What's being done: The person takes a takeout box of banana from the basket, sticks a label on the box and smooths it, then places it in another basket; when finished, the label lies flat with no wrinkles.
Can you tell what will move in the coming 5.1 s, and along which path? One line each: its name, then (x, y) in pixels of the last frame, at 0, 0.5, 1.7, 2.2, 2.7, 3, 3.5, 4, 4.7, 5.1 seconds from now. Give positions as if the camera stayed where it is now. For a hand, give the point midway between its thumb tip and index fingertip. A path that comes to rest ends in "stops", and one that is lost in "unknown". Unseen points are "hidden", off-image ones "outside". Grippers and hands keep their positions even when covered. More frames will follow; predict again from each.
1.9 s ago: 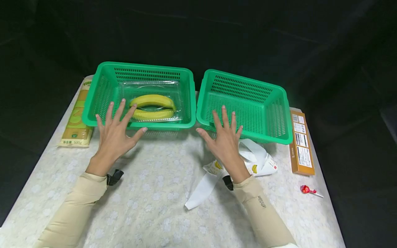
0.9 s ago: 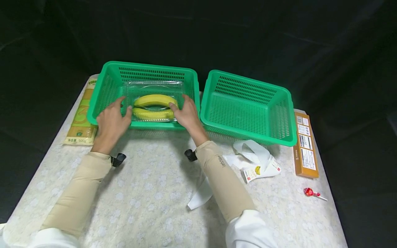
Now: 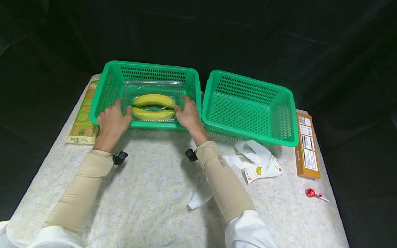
left hand: (137, 102) (134, 101) (132, 102) (131, 103) (130, 102) (130, 102) (129, 103) stops

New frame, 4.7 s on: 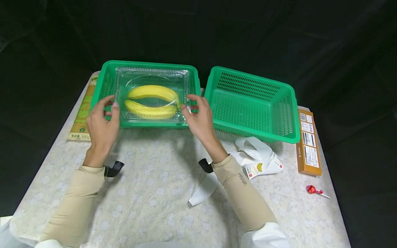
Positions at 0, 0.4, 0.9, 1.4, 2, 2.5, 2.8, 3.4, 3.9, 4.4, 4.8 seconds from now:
clear plastic takeout box of bananas: (152, 96) (152, 96) (151, 94) (151, 94) (152, 94) (151, 93) (152, 95) (153, 95) (153, 100) (155, 103) (155, 106)
right hand: (192, 102) (192, 102) (193, 101) (193, 101) (194, 102) (194, 103) (195, 104) (195, 104) (195, 108) (199, 102) (200, 105)

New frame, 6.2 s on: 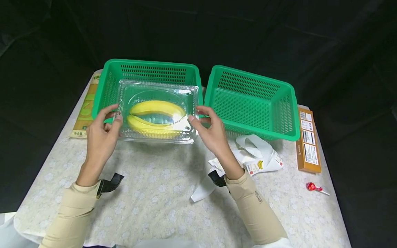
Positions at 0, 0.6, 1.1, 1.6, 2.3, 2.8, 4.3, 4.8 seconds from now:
clear plastic takeout box of bananas: (158, 112) (159, 116) (159, 116) (160, 119) (161, 124) (162, 127) (164, 149) (165, 149)
left hand: (131, 111) (132, 116) (132, 116) (132, 120) (132, 125) (133, 127) (138, 141) (140, 142)
right hand: (201, 113) (202, 118) (203, 120) (204, 124) (205, 131) (205, 136) (206, 152) (205, 150)

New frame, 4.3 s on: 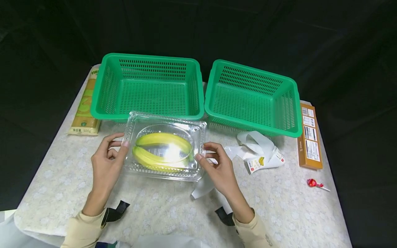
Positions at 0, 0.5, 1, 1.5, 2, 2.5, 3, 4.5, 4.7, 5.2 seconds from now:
clear plastic takeout box of bananas: (164, 146) (165, 146) (168, 149) (169, 150) (170, 155) (170, 154) (170, 147) stops
left hand: (138, 138) (140, 139) (143, 145) (145, 147) (147, 150) (147, 149) (148, 143) stops
right hand: (207, 149) (206, 147) (208, 149) (208, 150) (207, 153) (207, 152) (207, 143) (227, 154) (227, 156) (226, 157)

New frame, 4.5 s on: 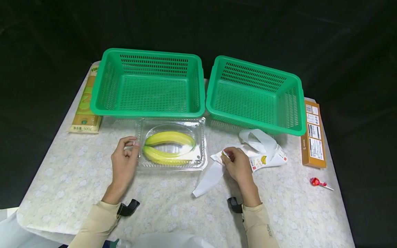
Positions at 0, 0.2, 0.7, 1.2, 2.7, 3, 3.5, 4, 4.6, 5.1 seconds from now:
white label with a banana picture: (219, 157) (219, 157) (219, 158) (219, 158) (220, 159) (219, 156) (198, 151) (181, 150) (177, 145) (174, 140)
left hand: (148, 140) (149, 140) (149, 140) (149, 140) (150, 140) (148, 139) (166, 145) (185, 156) (181, 153) (180, 148)
right hand: (229, 152) (228, 154) (228, 155) (226, 157) (225, 158) (225, 152) (204, 147) (188, 146) (187, 139) (183, 132)

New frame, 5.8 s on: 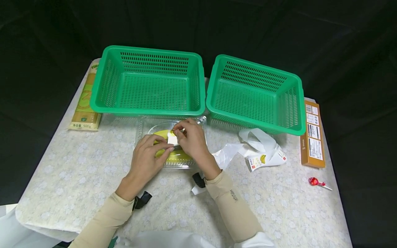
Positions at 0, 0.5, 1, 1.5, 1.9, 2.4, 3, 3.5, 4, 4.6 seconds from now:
left hand: (181, 147) (181, 147) (180, 146) (181, 136) (181, 135) (180, 134) (181, 134) (181, 135) (181, 134) (151, 130)
right hand: (182, 130) (182, 129) (185, 126) (184, 131) (183, 133) (184, 136) (183, 142) (183, 144) (181, 154) (212, 141)

